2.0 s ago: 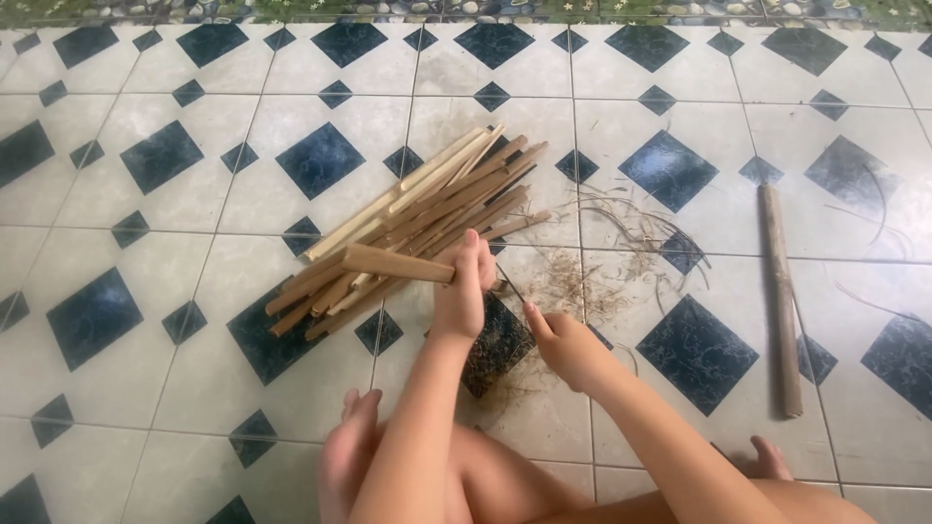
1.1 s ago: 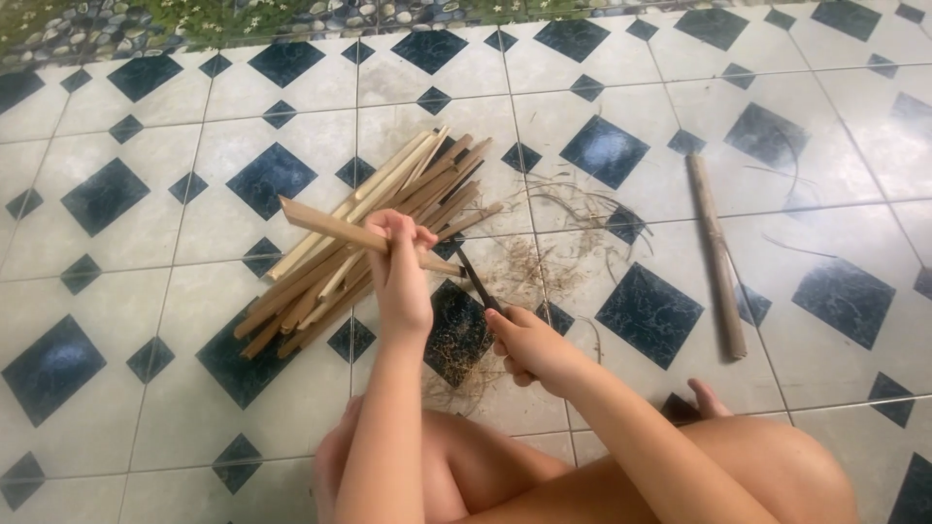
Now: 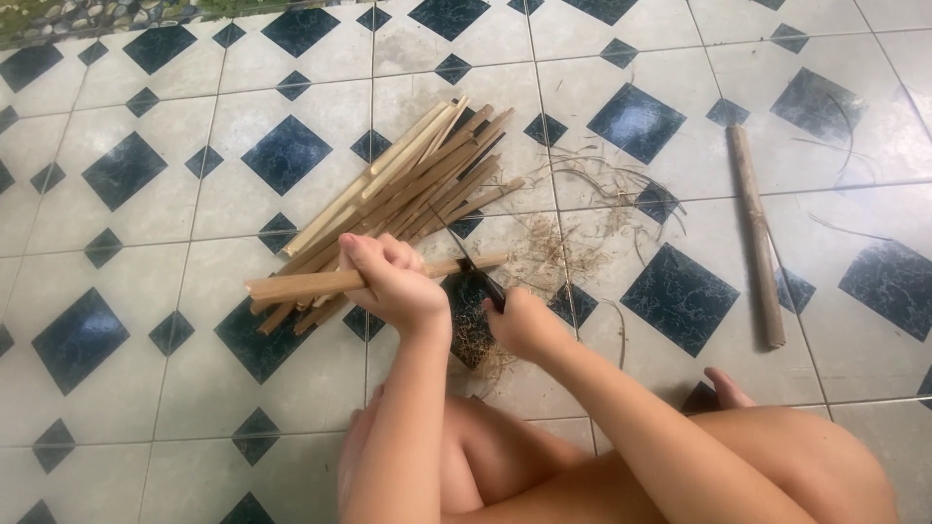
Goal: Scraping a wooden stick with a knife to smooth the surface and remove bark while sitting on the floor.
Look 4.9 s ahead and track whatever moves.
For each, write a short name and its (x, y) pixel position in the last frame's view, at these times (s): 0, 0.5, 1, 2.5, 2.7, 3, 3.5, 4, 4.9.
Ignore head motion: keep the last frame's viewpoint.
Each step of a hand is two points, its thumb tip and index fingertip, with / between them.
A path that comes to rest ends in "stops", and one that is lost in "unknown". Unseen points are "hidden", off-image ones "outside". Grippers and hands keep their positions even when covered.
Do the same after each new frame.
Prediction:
flat brown wooden stick: (379, 278) (372, 280) (386, 282) (378, 283) (381, 279) (377, 275) (383, 275) (429, 314) (436, 298)
black-handled knife: (470, 263) (476, 267) (477, 271) (478, 257) (461, 253) (499, 263) (514, 291) (522, 286) (503, 313)
left hand: (339, 231)/(376, 272) (328, 236)/(358, 277) (358, 222)/(380, 279) (365, 223)/(387, 279) (367, 219)/(393, 275) (358, 222)/(387, 266) (377, 229)/(408, 259) (435, 251)/(451, 325) (461, 257)/(468, 316)
right hand: (493, 300)/(502, 322) (500, 301)/(505, 319) (494, 297)/(501, 318) (490, 279)/(504, 297) (481, 267)/(488, 298) (512, 279)/(519, 307) (519, 326)/(527, 351) (534, 330)/(533, 356) (516, 350)/(530, 356)

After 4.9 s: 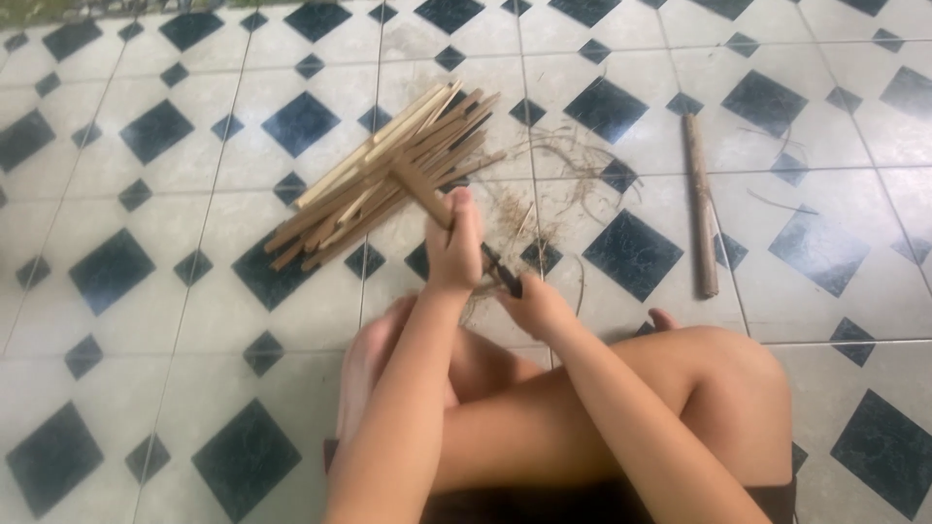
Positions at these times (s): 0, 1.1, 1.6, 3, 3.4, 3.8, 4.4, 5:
flat brown wooden stick: (444, 217) (435, 227) (441, 234) (354, 170) (362, 157) (359, 165) (337, 162) (356, 146)
black-handled knife: (494, 263) (496, 254) (495, 245) (442, 227) (445, 232) (437, 224) (475, 205) (473, 200)
left hand: (465, 186)/(468, 233) (454, 193)/(464, 245) (458, 200)/(465, 249) (345, 166)/(390, 199) (377, 144)/(387, 193) (382, 150)/(385, 199) (312, 164)/(367, 189) (368, 140)/(377, 124)
right hand: (502, 294)/(514, 302) (518, 262)/(517, 303) (521, 253)/(513, 298) (468, 237)/(468, 270) (460, 239)/(463, 277) (458, 236)/(458, 280) (485, 215)/(472, 244) (489, 209)/(471, 245)

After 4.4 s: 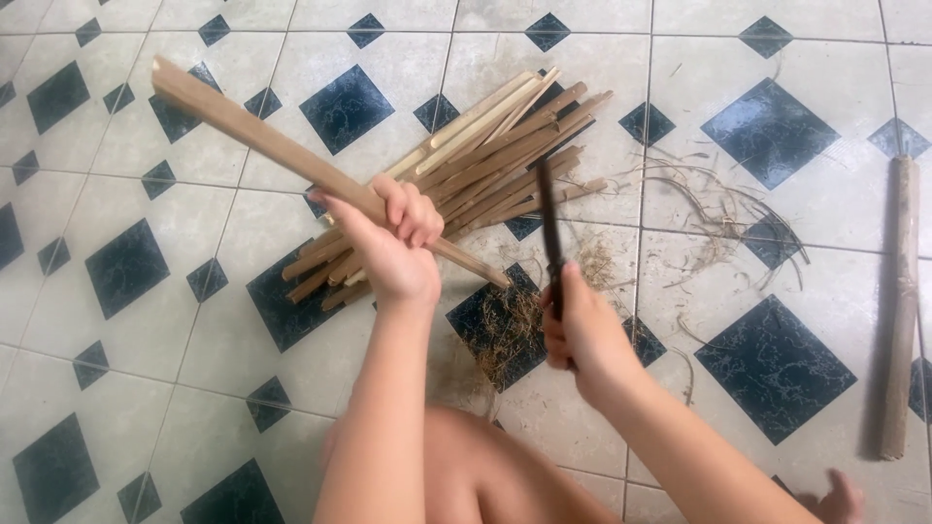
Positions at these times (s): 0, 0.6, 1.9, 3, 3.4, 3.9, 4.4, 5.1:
flat brown wooden stick: (347, 189) (362, 180) (394, 242) (366, 236) (370, 235) stops
black-handled knife: (552, 247) (549, 242) (513, 272) (497, 280) stops
left hand: (307, 195)/(390, 227) (384, 168)/(397, 146) (479, 238)/(445, 293) (429, 253)/(402, 282) (432, 255)/(400, 277) (438, 261)/(407, 279) (441, 258)/(409, 276) (449, 256)/(416, 274)
right hand: (565, 263)/(538, 304) (571, 262)/(537, 307) (513, 326)/(528, 356) (498, 341)/(504, 371) stops

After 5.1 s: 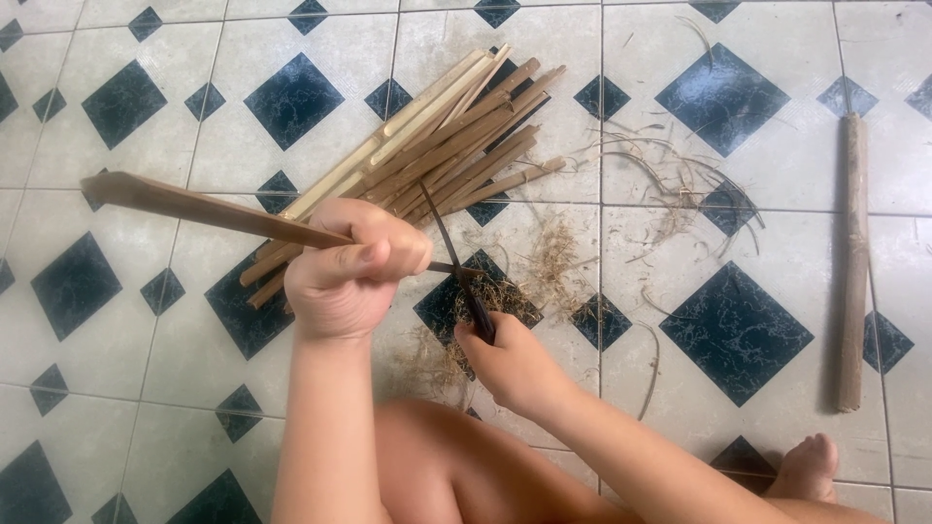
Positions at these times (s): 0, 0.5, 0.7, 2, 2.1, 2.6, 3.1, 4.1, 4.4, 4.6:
flat brown wooden stick: (296, 233) (293, 233) (285, 230) (295, 234) (290, 230) (302, 232) (297, 229) (305, 217) stops
left hand: (383, 255)/(354, 275) (380, 260)/(350, 279) (365, 251)/(337, 272) (366, 241)/(346, 276) (345, 228)/(334, 269) (359, 238)/(345, 269) (371, 243)/(340, 267) (407, 226)/(366, 260) (408, 225)/(367, 260) (425, 232)/(383, 265)
right hand: (465, 329)/(467, 358) (467, 327)/(469, 358) (468, 324)/(469, 353) (482, 291)/(478, 357) (477, 291)/(477, 353) (463, 312)/(461, 361) (463, 303)/(456, 343) (462, 296)/(462, 350) stops

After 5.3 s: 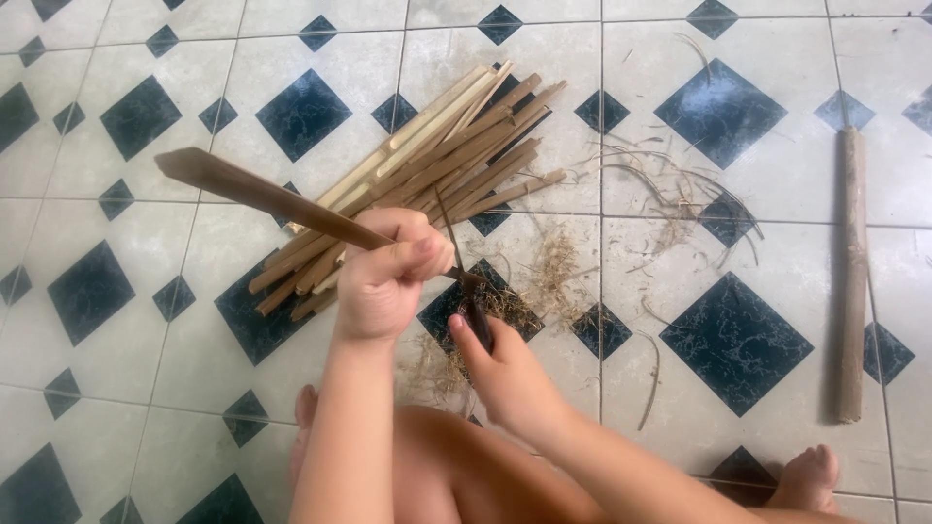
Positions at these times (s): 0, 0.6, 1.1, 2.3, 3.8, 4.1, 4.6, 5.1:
flat brown wooden stick: (329, 224) (309, 226) (318, 227) (307, 231) (312, 224) (312, 223) (314, 215) (315, 215)
left hand: (430, 241)/(400, 274) (400, 235)/(366, 270) (417, 238)/(378, 274) (393, 231)/(361, 273) (401, 222)/(371, 266) (407, 223)/(373, 266) (421, 218)/(387, 265) (422, 221)/(390, 267)
right hand: (459, 322)/(461, 356) (465, 335)/(466, 358) (466, 326)/(471, 354) (464, 332)/(471, 360) (467, 339)/(469, 366) stops

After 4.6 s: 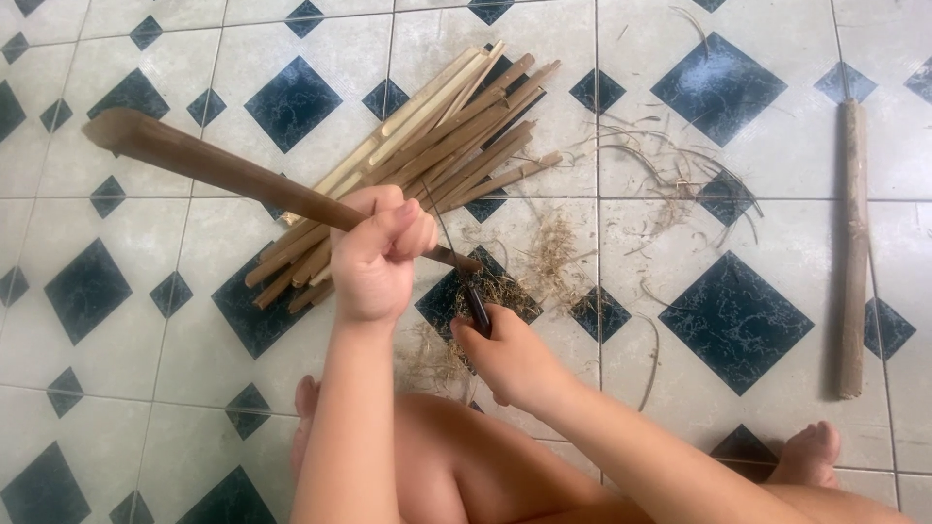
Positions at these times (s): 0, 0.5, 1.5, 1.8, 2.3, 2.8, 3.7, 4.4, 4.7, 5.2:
flat brown wooden stick: (303, 201) (304, 201) (304, 193) (302, 195) (302, 197) (298, 202) (295, 202) (287, 198) stops
left hand: (413, 201)/(381, 250) (414, 204)/(384, 252) (424, 202)/(386, 251) (424, 198)/(392, 251) (424, 214)/(387, 255) (422, 210)/(384, 257) (407, 202)/(385, 258) (393, 192)/(366, 247) (396, 189)/(370, 244) (386, 191)/(359, 242)
right hand: (463, 321)/(463, 346) (463, 329)/(466, 348) (461, 326)/(465, 345) (462, 320)/(468, 346) (469, 305)/(474, 329) (458, 313)/(469, 341) stops

